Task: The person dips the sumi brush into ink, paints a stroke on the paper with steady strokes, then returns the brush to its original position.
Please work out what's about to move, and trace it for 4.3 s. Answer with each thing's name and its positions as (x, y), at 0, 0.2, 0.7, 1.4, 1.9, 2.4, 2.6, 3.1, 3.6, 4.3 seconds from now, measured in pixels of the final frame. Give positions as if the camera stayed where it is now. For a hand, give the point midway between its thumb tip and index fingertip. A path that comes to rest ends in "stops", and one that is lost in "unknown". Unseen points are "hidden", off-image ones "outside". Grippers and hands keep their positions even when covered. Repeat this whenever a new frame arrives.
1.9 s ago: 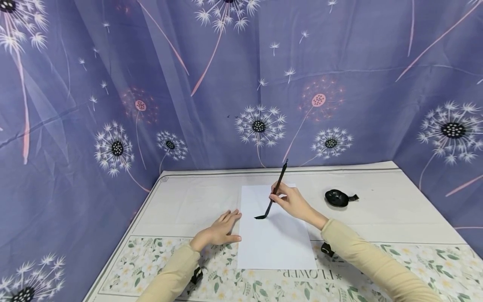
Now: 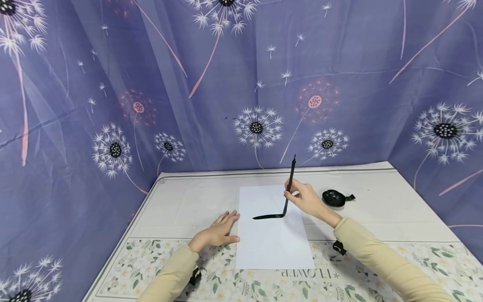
black sumi brush: (289, 186) (289, 187) (287, 188) (291, 183) (298, 178) (301, 178) (303, 178) (308, 176) (315, 176) (324, 176)
right hand: (288, 192) (288, 192) (287, 194) (291, 188) (295, 183) (298, 184) (299, 183) (304, 183) (309, 182) (317, 180)

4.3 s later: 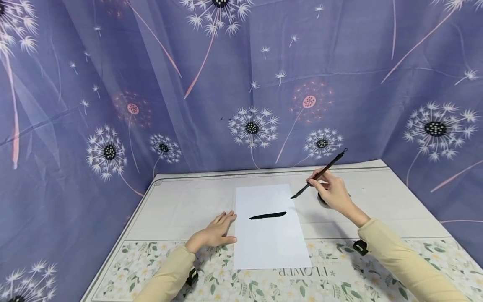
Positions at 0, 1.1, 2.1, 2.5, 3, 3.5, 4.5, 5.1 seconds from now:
black sumi brush: (318, 174) (337, 173) (348, 173) (353, 172) (358, 172) (360, 172) (362, 178) (360, 185)
right hand: (313, 179) (329, 177) (340, 176) (344, 175) (349, 175) (351, 174) (355, 178) (354, 184)

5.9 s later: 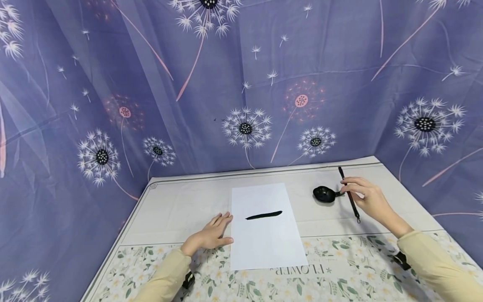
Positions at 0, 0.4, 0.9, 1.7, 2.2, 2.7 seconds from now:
black sumi brush: (349, 194) (348, 200) (348, 207) (348, 213) (348, 216) hidden
right hand: (348, 191) (346, 198) (352, 206) (349, 213) (348, 215) unknown

